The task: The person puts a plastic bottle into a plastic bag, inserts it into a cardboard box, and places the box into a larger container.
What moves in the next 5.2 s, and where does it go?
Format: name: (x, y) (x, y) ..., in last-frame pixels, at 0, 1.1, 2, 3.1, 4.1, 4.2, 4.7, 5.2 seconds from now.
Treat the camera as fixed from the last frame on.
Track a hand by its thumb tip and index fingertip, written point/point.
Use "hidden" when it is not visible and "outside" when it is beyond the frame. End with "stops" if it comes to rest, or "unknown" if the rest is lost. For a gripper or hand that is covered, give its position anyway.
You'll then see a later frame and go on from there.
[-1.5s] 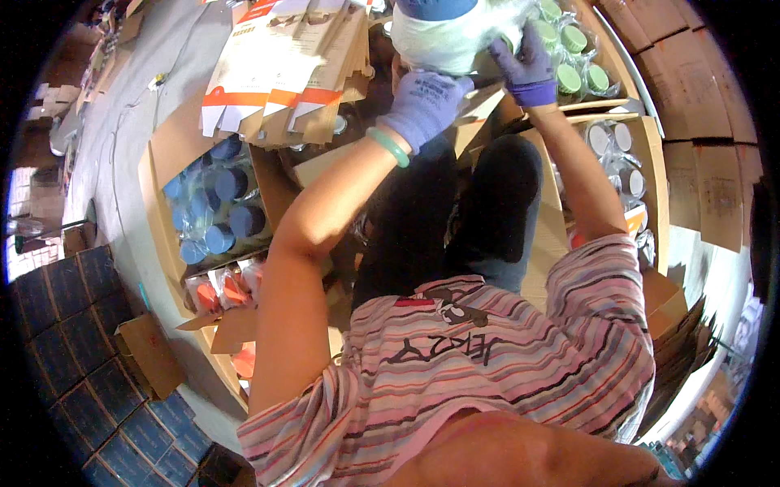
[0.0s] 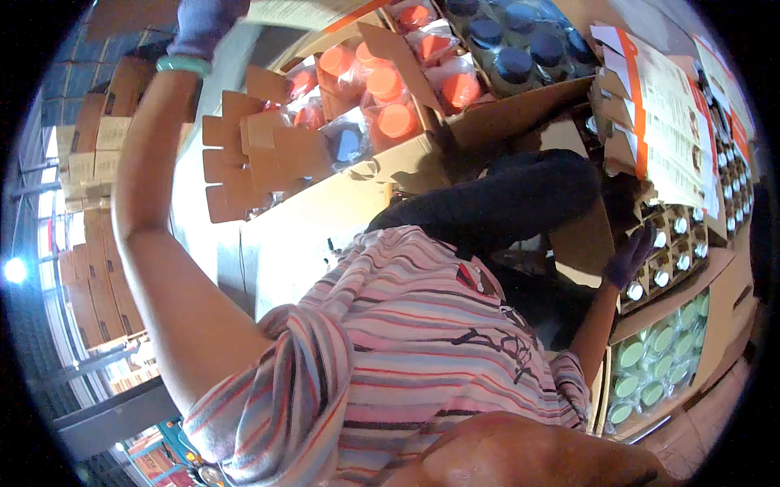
pink thermos with orange cap: (338, 63) (338, 63) (338, 63) (329, 48) (657, 300) (636, 298) (642, 298) (610, 319)
clear plastic bag: hidden hidden (341, 63) (337, 60) (657, 286) (628, 293) (611, 307) (591, 284)
bagged thermos with blue cap: hidden (322, 77) (347, 93) (344, 107) hidden hidden hidden hidden
open product box with brown flaps: (290, 12) (313, 86) (335, 99) (340, 105) hidden hidden hidden hidden
left hand: outside (354, 95)/(353, 89) (350, 79)/(324, 71) (299, 31)/(300, 37) unknown
right hand: (635, 233)/(645, 223) (627, 252)/(631, 248) (621, 257)/(626, 252) (618, 221)/(626, 212) (627, 342)/(646, 343) (605, 345)/(629, 346) (591, 331)/(598, 341) (588, 320)/(606, 321)

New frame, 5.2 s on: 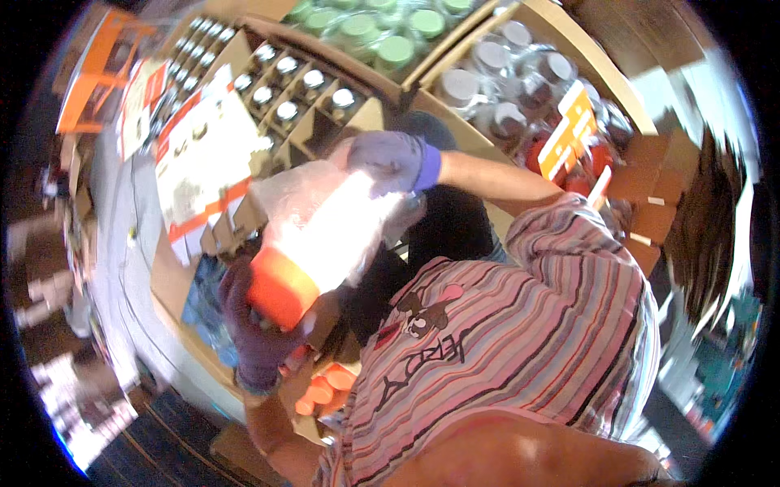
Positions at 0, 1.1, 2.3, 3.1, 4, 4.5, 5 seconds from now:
pink thermos with orange cap: (319, 237) (335, 233) (373, 268) (414, 256) stops
orange screw-on thermos base: hidden (387, 175) (384, 114) (337, 155) (349, 115) (344, 158) (360, 177)
silver glass thermos liner: hidden hidden hidden hidden hidden (263, 152) (293, 117)
clear plastic bag: (335, 219) hidden (334, 195) (334, 195) hidden hidden hidden
left hand: (307, 314)/(242, 274) (294, 296)/(259, 262) (335, 307)/(321, 254) (300, 216)/(312, 216) (349, 213)/(334, 203) (275, 136)/(277, 131) (302, 121)/(287, 105)
right hand: (368, 191)/(357, 166) (388, 209)/(348, 141) (399, 158)/(345, 73) (376, 199)/(311, 81) (383, 152)/(329, 50) (362, 184)/(309, 148) (370, 182)/(326, 166)

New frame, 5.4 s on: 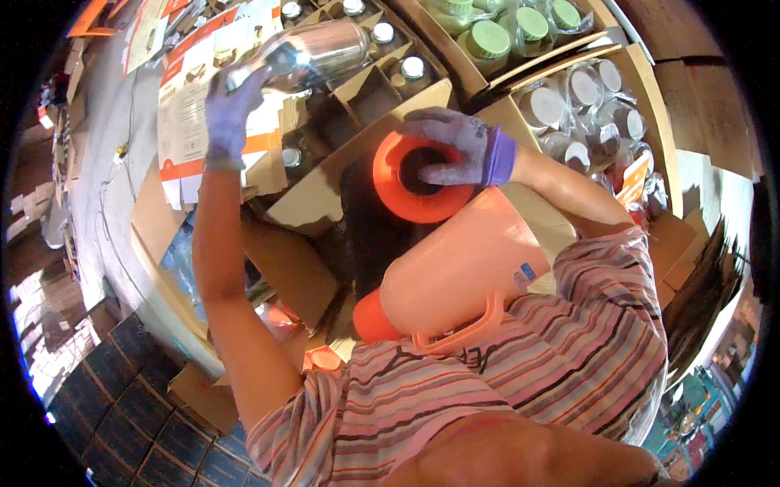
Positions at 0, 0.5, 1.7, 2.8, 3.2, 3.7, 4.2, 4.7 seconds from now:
pink thermos with orange cap: (451, 270) (451, 270) (417, 292) (325, 284) (366, 262) (371, 283) (367, 270) (372, 280)
orange screw-on thermos base: (422, 174) (436, 271) (436, 271) (403, 225) (431, 249) (420, 313) (453, 235) (492, 252)
silver glass thermos liner: (311, 56) (388, 195) (504, 270) (330, 274) (390, 243) hidden hidden hidden
left hand: (266, 79)/(253, 70) (278, 226)/(286, 203) (353, 349)/(327, 295) (325, 335)/(314, 310) (290, 315)/(311, 294) (289, 309)/(309, 290) (274, 334)/(279, 305) (201, 343)/(233, 285)
right hand: (426, 178)/(401, 135) (454, 249)/(478, 124) (491, 308)/(496, 243) (429, 227)/(366, 189) (458, 261)/(394, 162) (464, 309)/(384, 266) (444, 249)/(403, 199) (482, 296)/(450, 200)

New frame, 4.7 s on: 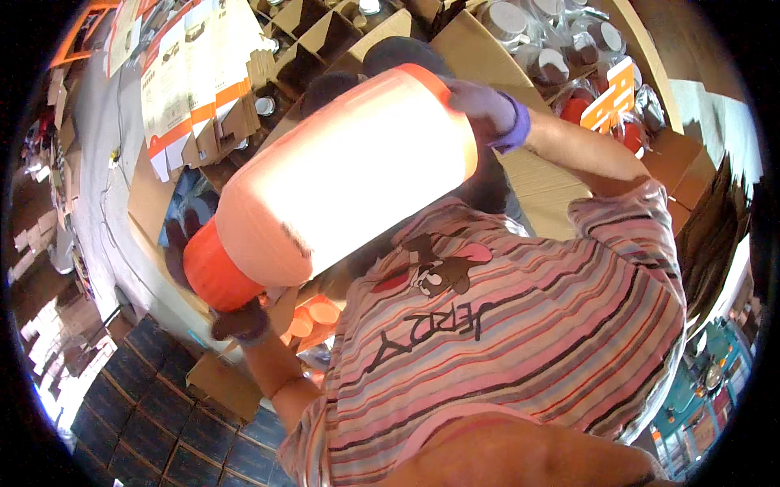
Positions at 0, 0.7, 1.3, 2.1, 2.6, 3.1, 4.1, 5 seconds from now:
pink thermos with orange cap: (335, 185) (333, 204) (332, 188) (327, 213) (221, 184) (227, 184) (243, 153) (328, 144)
orange screw-on thermos base: (445, 112) (383, 185) (437, 119) (434, 120) (229, 96) (227, 97) (265, 52) (433, 37)
clear plastic bag: hidden hidden hidden hidden (379, 123) (402, 75) (403, 85) (399, 57)
left hand: (173, 280)/(204, 219) (274, 238)/(283, 216) (209, 265)/(220, 226) (195, 309)/(160, 273) (186, 293)/(183, 264) (238, 268)/(196, 267) (223, 257)/(199, 243) (239, 224)/(214, 189)
right hand: (441, 156)/(386, 68) (430, 178)/(382, 145) (403, 112)/(394, 126) (408, 125)/(389, 122) (393, 148)/(390, 131) (489, 83)/(480, 69) (424, 86)/(421, 80) (469, 155)/(458, 143)

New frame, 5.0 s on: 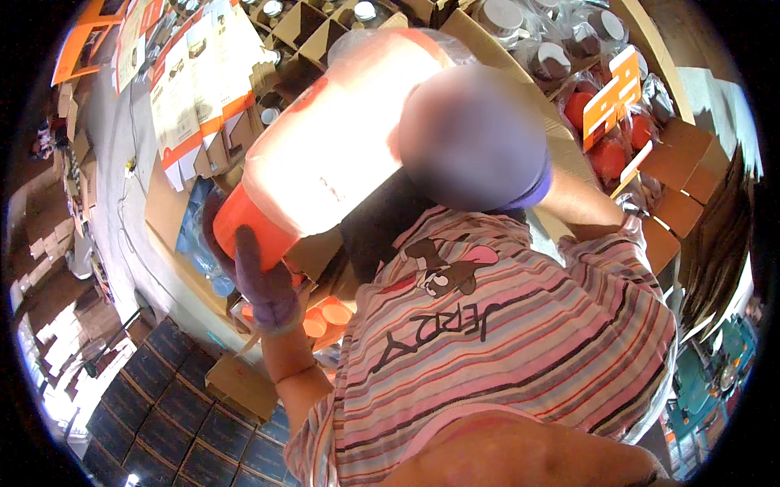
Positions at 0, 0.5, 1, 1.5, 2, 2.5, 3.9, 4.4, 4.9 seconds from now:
pink thermos with orange cap: (329, 152) (308, 102) (337, 86) (341, 130) (381, 166) (408, 155) stops
orange screw-on thermos base: (420, 43) (421, 11) outside hidden hidden hidden hidden hidden hidden
clear plastic bag: (384, 67) (374, 42) (365, 82) (355, 88) (378, 133) (394, 130) (398, 136) stops
white and orange product box: (205, 85) (205, 85) (205, 85) (205, 85) (205, 85) (210, 77) (211, 102) (148, 162) (213, 4)
left hand: (242, 231)/(220, 197) (239, 202)/(269, 172) (280, 197)/(233, 175) (342, 213)/(346, 222) (410, 230)/(419, 217) (224, 114)/(201, 125) (273, 169)/(237, 160) (118, 190)/(95, 169) (91, 68)/(89, 68)
right hand: (455, 163)/(444, 151) (413, 98)/(404, 83) (365, 224)/(354, 214) (351, 53)/(359, 46) (435, 183)/(426, 172) (421, 71)/(402, 58) (293, 65)/(275, 43) (169, 116)/(118, 96) outside

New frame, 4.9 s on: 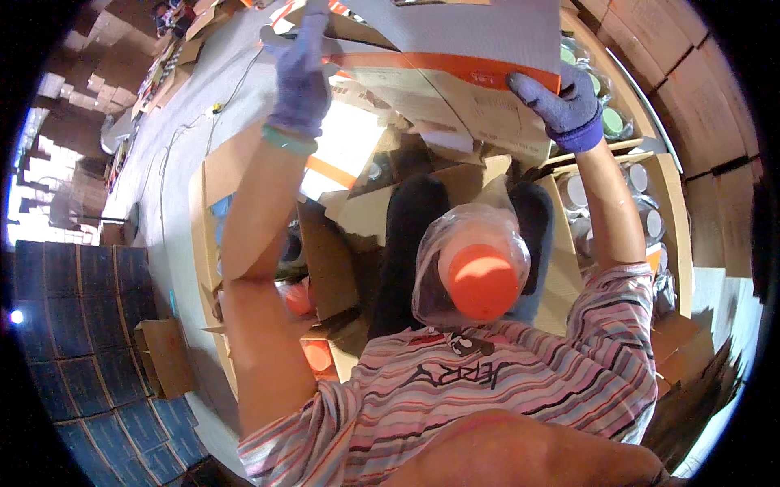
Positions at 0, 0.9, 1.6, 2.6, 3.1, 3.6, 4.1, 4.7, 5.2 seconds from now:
white and orange product box: (445, 79) (461, 93) (433, 92) (445, 91) (441, 105) (477, 88) (498, 87) (460, 102) (448, 102)
left hand: (320, 18)/(310, 13) (432, 85)/(425, 44) (447, 125)/(414, 88) (452, 119)/(445, 92) (444, 100)/(415, 69) (443, 132)/(446, 89) (466, 176)/(428, 64) (415, 99)/(403, 78) (411, 103)/(402, 87)
right hand: (511, 83)/(505, 66) (476, 112)/(504, 60) (450, 110)/(445, 82) (469, 102)/(464, 74) (466, 106)/(463, 65) (542, 83)/(524, 78) (516, 115)/(544, 72) (483, 146)/(529, 107) (480, 147)/(484, 107)

